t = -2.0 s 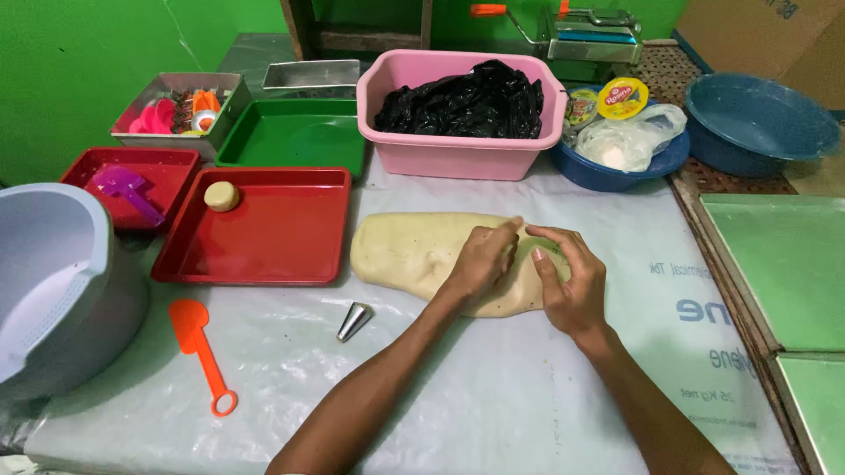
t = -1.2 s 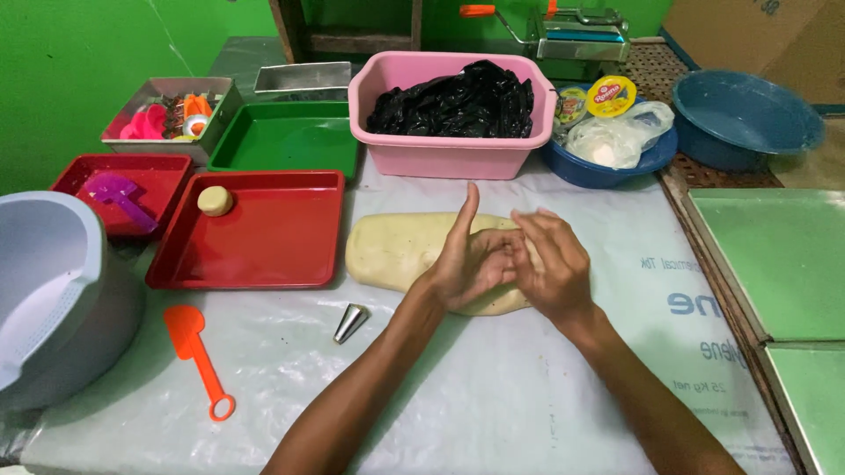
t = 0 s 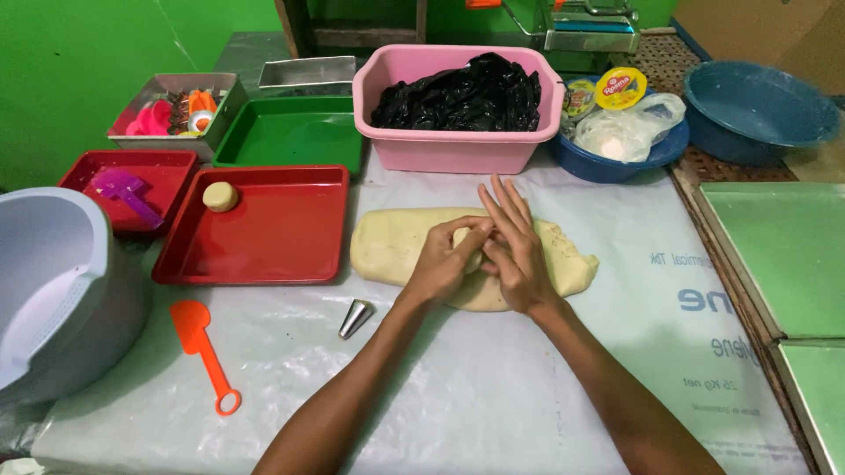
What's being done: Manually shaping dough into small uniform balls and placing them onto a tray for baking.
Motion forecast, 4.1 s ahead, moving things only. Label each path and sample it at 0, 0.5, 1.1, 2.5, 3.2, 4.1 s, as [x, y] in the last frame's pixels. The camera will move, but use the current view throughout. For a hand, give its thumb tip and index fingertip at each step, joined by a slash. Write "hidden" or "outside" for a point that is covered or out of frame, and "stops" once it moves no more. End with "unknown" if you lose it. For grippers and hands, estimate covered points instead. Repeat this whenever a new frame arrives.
small dough ball: [466, 245] [447, 233] hidden [441, 237] [445, 237] [459, 246]
left hand: [493, 228]/[504, 226] [464, 200]/[464, 259] [455, 222]/[505, 233] [471, 226]/[471, 199] stops
right hand: [485, 241]/[477, 185] [502, 230]/[479, 207] [461, 267]/[468, 206] [446, 254]/[480, 196] [511, 209]/[513, 194] [524, 206]/[518, 202]

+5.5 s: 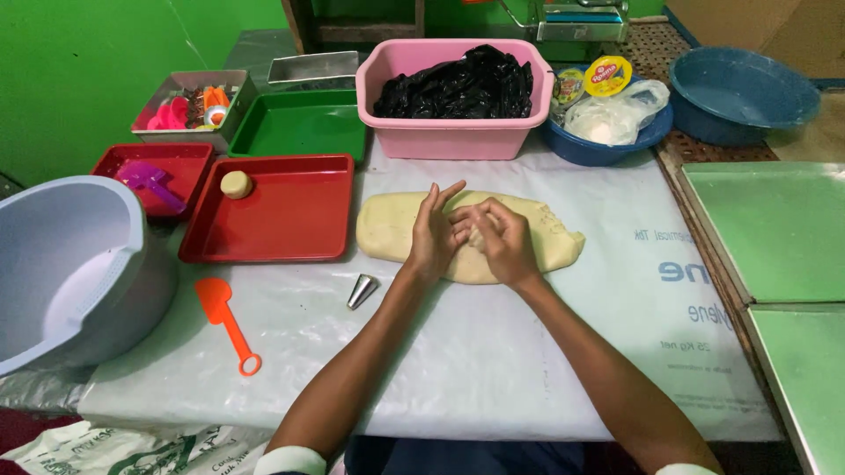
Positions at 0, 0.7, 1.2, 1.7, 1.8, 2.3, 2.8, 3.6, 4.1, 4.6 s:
small dough ball: [478, 235] [488, 237] [484, 242] [463, 214] [457, 216] [459, 231] [465, 223] [487, 233] [502, 227] [464, 227]
left hand: [430, 186]/[462, 182] [443, 181]/[481, 183] [448, 185]/[485, 188] [467, 193]/[473, 202] [471, 191]/[477, 187] [460, 196]/[475, 187] [438, 187]/[464, 187] [452, 204]/[481, 166] [521, 257]/[483, 170] [482, 221]/[428, 154]
right hand: [472, 211]/[466, 226] [471, 214]/[472, 240] [468, 226]/[469, 242] [449, 225]/[462, 176] [448, 233]/[454, 180] [477, 222]/[486, 178] [455, 232]/[454, 199] [502, 200]/[502, 148] [547, 180]/[531, 125] [535, 210]/[473, 169]

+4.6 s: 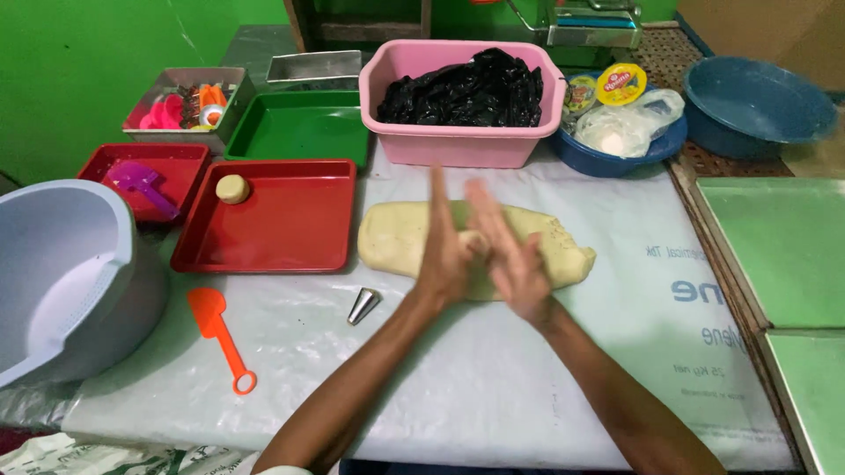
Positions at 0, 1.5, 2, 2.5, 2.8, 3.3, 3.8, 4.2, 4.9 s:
small dough ball: [473, 247] [524, 262] [491, 253] [465, 256] [537, 266] [451, 258] [483, 224] [473, 227] [466, 207]
left hand: [493, 242]/[436, 170] [562, 329]/[505, 204] [517, 272]/[468, 185] [464, 219]/[423, 154] [575, 326]/[533, 206] [430, 187]/[398, 163] [490, 240]/[453, 189] [482, 237]/[448, 186] [486, 211]/[442, 173]
right hand: [549, 233]/[482, 186] [581, 208]/[530, 156] [567, 211]/[514, 167] [501, 253]/[465, 229] [599, 201]/[538, 161] [440, 289]/[440, 221] [474, 243]/[483, 203] [470, 246]/[474, 202] [474, 227]/[467, 187]

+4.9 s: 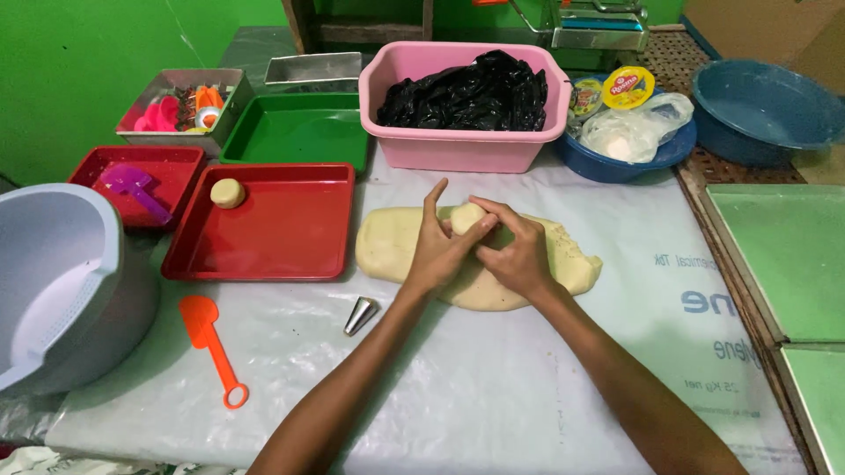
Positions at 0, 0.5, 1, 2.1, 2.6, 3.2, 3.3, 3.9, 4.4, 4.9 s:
small dough ball: [469, 220] [472, 237] [480, 249] [482, 240] stops
left hand: [489, 225]/[444, 185] [488, 242]/[452, 192] [491, 254]/[458, 194] [494, 252]/[448, 194] [493, 258]/[455, 194] [493, 258]/[454, 195] [493, 256]/[454, 196] [479, 233]/[450, 200] [494, 254]/[459, 199] [494, 256]/[455, 198]
right hand: [477, 241]/[469, 200] [478, 262]/[458, 215] [468, 260]/[457, 235] [466, 257]/[463, 224] [464, 258]/[460, 228] [462, 263]/[459, 237] [458, 262]/[465, 234] [456, 266]/[453, 228] [465, 267]/[464, 231] [464, 267]/[468, 226]

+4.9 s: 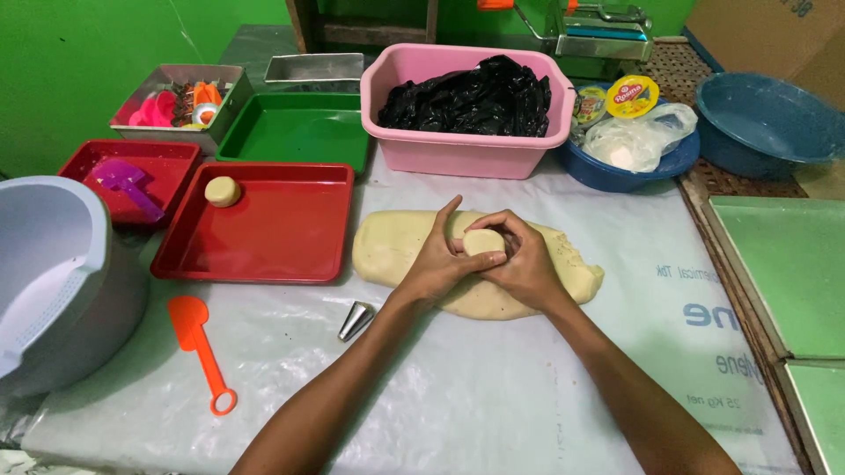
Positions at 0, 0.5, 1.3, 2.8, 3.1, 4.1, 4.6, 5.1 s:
small dough ball: [483, 244] [485, 239] [481, 249] [477, 240] [469, 243] [464, 248] [455, 243] [474, 233]
left hand: [495, 260]/[457, 200] [481, 233]/[448, 200] [491, 257]/[456, 198] [499, 259]/[469, 203] [511, 271]/[481, 208] [495, 269]/[484, 257] [471, 233]/[476, 215] [486, 238]/[447, 197]
right hand: [465, 270]/[470, 229] [459, 267]/[468, 222] [459, 275]/[460, 236] [469, 262]/[476, 216] [480, 248]/[468, 225] [462, 257]/[452, 226] [457, 263]/[469, 204] [471, 260]/[485, 219]

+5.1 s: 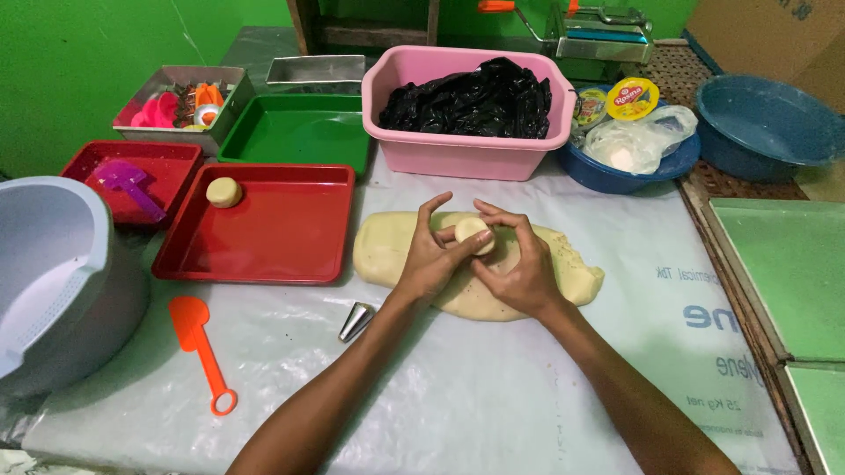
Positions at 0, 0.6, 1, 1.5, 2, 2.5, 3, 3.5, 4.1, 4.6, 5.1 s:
small dough ball: [474, 235] [482, 250] [486, 245] [480, 240] [475, 236] [480, 252] [482, 256] [481, 253] [485, 252] [474, 249] [480, 244]
left hand: [486, 239]/[448, 199] [489, 255]/[460, 201] [493, 257]/[461, 203] [487, 252]/[454, 201] [479, 236]/[449, 201] [488, 263]/[453, 205] [486, 247]/[460, 209] [495, 260]/[471, 212] [490, 247]/[468, 212] [485, 246]/[468, 210] [490, 246]/[466, 197]
right hand: [471, 261]/[486, 221] [462, 278]/[475, 215] [463, 263]/[466, 225] [468, 264]/[471, 218] [468, 265]/[470, 216] [468, 272]/[467, 234] [463, 275]/[466, 239] [463, 282]/[465, 243] [469, 277]/[465, 232] [463, 279]/[456, 232] [459, 277]/[467, 229]

